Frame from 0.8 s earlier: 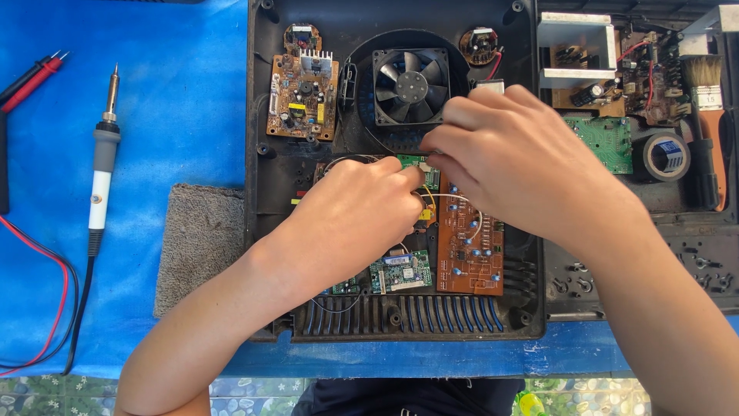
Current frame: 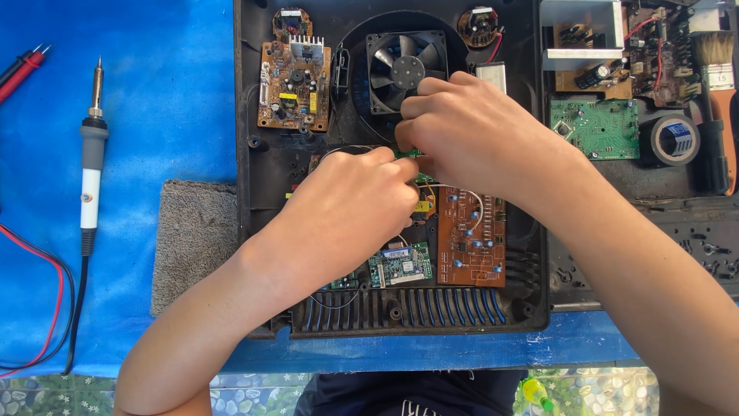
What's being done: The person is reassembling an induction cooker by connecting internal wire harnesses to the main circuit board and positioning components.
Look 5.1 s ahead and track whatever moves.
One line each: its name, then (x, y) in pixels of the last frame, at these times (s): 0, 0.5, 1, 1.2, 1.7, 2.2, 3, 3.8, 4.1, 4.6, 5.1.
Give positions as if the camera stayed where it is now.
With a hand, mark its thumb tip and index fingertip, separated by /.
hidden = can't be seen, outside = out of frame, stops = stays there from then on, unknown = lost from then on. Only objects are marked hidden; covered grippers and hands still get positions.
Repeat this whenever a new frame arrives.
left hand: (386, 201)/(384, 213) (398, 220)/(383, 212) (402, 226)/(385, 212) (401, 223)/(385, 213) (401, 222)/(386, 212) (387, 203)/(386, 218) stops
right hand: (419, 163)/(424, 155) (446, 147)/(434, 137) (433, 181)/(435, 146) (432, 176)/(437, 145) (465, 139)/(481, 140) (500, 270)/(475, 261) (459, 277)/(444, 255) (479, 267)/(476, 171) (467, 250)/(467, 160) (467, 250)/(464, 165) (438, 287)/(451, 261)

